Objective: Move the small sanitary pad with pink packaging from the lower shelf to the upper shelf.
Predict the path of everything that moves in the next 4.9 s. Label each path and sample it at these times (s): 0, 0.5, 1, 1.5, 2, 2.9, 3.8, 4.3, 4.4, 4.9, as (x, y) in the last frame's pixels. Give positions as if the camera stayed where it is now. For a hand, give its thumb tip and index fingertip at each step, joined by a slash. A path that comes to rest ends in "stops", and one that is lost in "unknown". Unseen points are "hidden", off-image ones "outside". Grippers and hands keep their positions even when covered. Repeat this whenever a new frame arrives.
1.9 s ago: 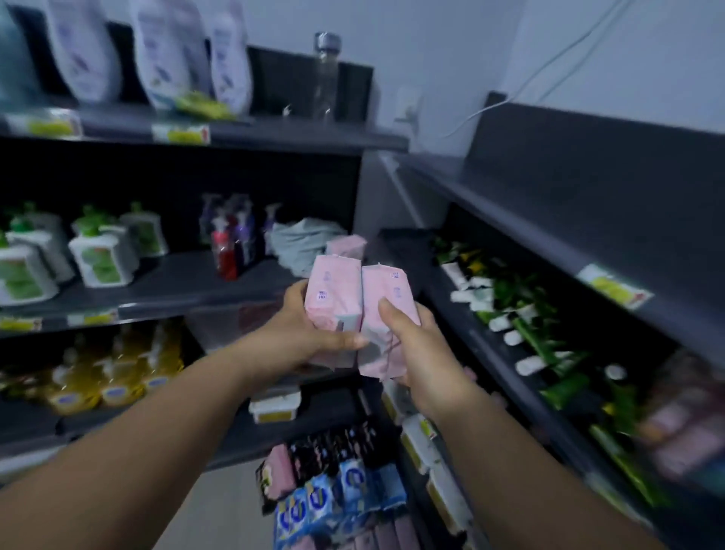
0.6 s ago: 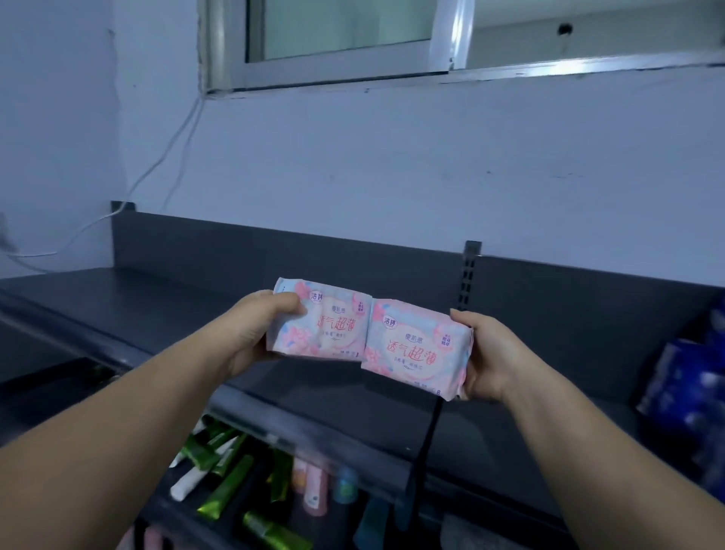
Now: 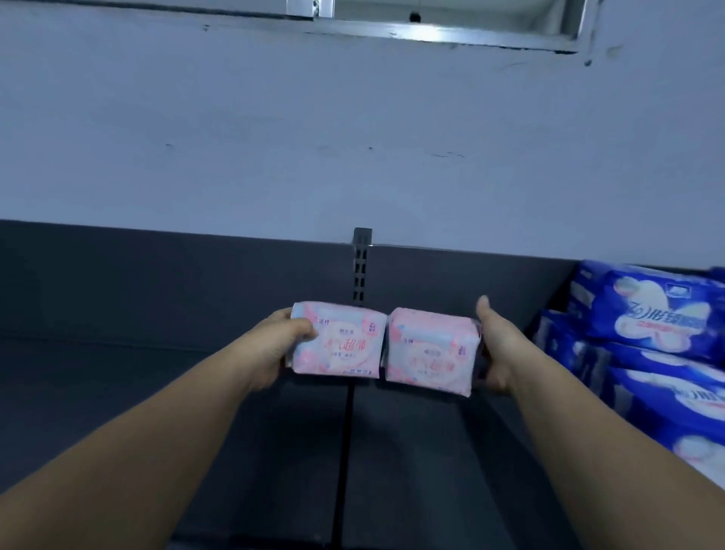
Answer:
small pink sanitary pad pack: (338, 339) (348, 345) (342, 378) stops
small pink sanitary pad pack: (432, 350) (424, 351) (425, 394) stops
left hand: (309, 339)/(313, 325) (335, 373)/(321, 346) (290, 373)/(253, 333) (5, 526)/outside unknown
right hand: (477, 298)/(448, 331) (439, 322)/(442, 337) (407, 322)/(431, 300) (115, 466)/(154, 382) unknown

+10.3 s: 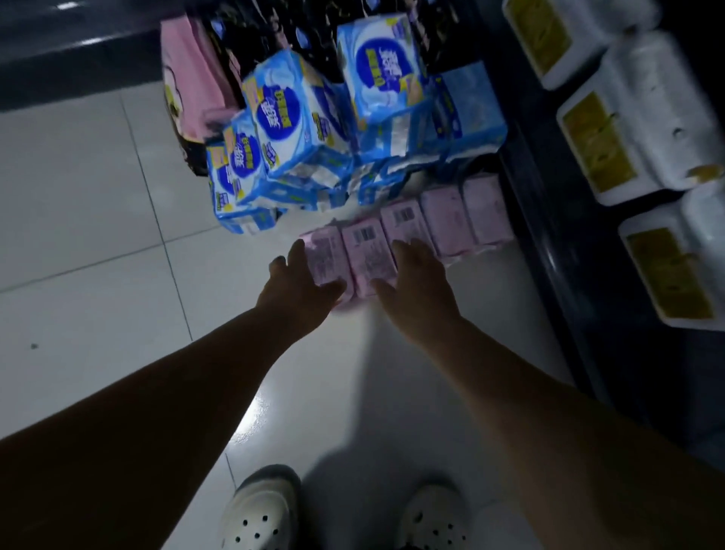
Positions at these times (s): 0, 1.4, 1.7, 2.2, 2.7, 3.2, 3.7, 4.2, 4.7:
small pink sanitary pad pack: (369, 255) outside hidden hidden hidden hidden hidden hidden hidden
right hand: (374, 281)/(395, 246) outside unknown

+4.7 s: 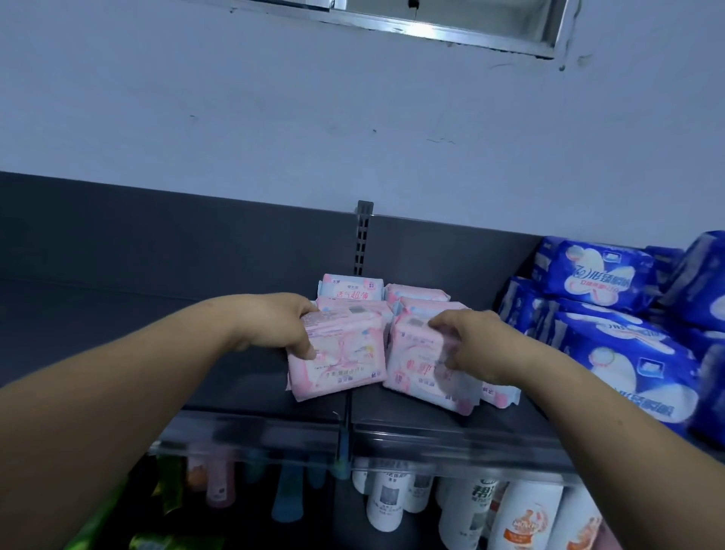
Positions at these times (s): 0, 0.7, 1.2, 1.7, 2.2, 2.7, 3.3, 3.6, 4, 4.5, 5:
small pink sanitary pad pack: (338, 355) (336, 288) (342, 319) (362, 351) (380, 345) stops
small pink sanitary pad pack: (431, 363) (438, 374) (438, 374) (434, 370) (457, 376) (480, 322) (443, 327) stops
small pink sanitary pad pack: (498, 392) (498, 392) (498, 392) (498, 392) (515, 366) (573, 258) (552, 262) (487, 380) (452, 362) (437, 378) (468, 377)
left hand: (310, 356)/(325, 338) (292, 246)/(301, 316) (324, 330)/(329, 291) (351, 357)/(347, 283) (442, 375)/(476, 332) (464, 324)/(452, 289) (361, 375)/(342, 285) (349, 366)/(322, 322) (346, 359)/(331, 302) (322, 363)/(296, 298) (287, 396)/(244, 322)
right hand: (445, 357)/(424, 322) (361, 309)/(359, 276) (362, 324)/(357, 281) (437, 378)/(431, 333) (495, 378)/(494, 336) (549, 262)/(577, 229) (516, 246)/(510, 175) (433, 352)/(409, 340) (424, 376)/(442, 284) (442, 384)/(414, 334) (331, 404)/(322, 341)

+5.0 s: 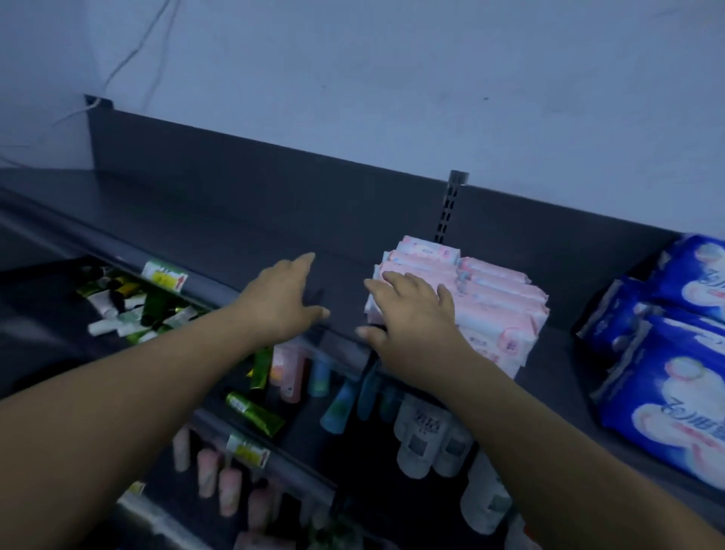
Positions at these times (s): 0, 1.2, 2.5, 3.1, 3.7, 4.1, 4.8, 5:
small pink sanitary pad pack: hidden outside outside outside outside (52, 472) (34, 241) (103, 187)
left hand: (331, 310)/(314, 247) outside outside outside outside outside outside outside/(13, 156)
right hand: (358, 321)/(366, 273) outside/(16, 510) outside outside outside outside/(36, 480) (82, 251)/(103, 254) (178, 204)/(170, 204)

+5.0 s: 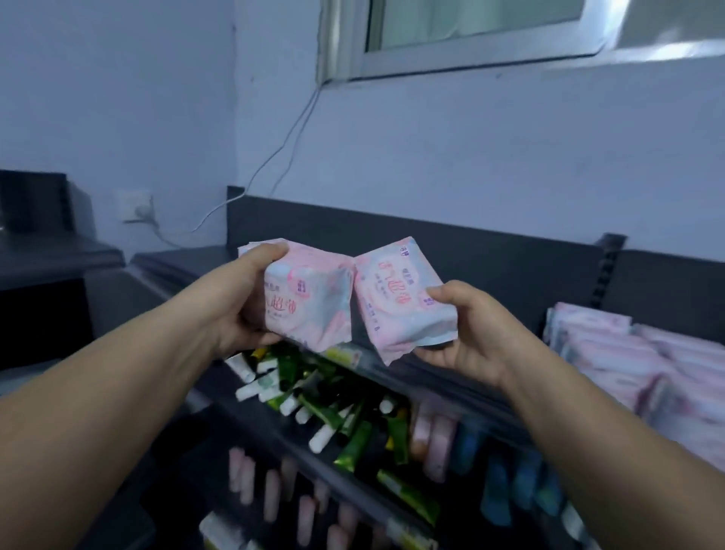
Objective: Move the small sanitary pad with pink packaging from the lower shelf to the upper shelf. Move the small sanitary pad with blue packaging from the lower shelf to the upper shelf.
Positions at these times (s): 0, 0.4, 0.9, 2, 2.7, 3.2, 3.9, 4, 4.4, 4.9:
small pink sanitary pad pack: (304, 293) (548, 252) (673, 242) (613, 296) (626, 312) hidden hidden hidden hidden hidden
small pink sanitary pad pack: (402, 298) (674, 262) outside (721, 308) outside hidden hidden hidden hidden hidden
left hand: (295, 247)/(294, 267) (501, 201)/(514, 227) (678, 269)/(651, 239) (591, 306)/(536, 263) (545, 299)/(500, 247) (294, 351)/(259, 282) outside outside outside outside
right hand: (425, 301)/(408, 299) (631, 252)/(613, 262) outside outside/(711, 271) (601, 288)/(587, 249) (320, 334)/(323, 279) (49, 513)/(69, 446) (44, 544)/(66, 478) outside outside

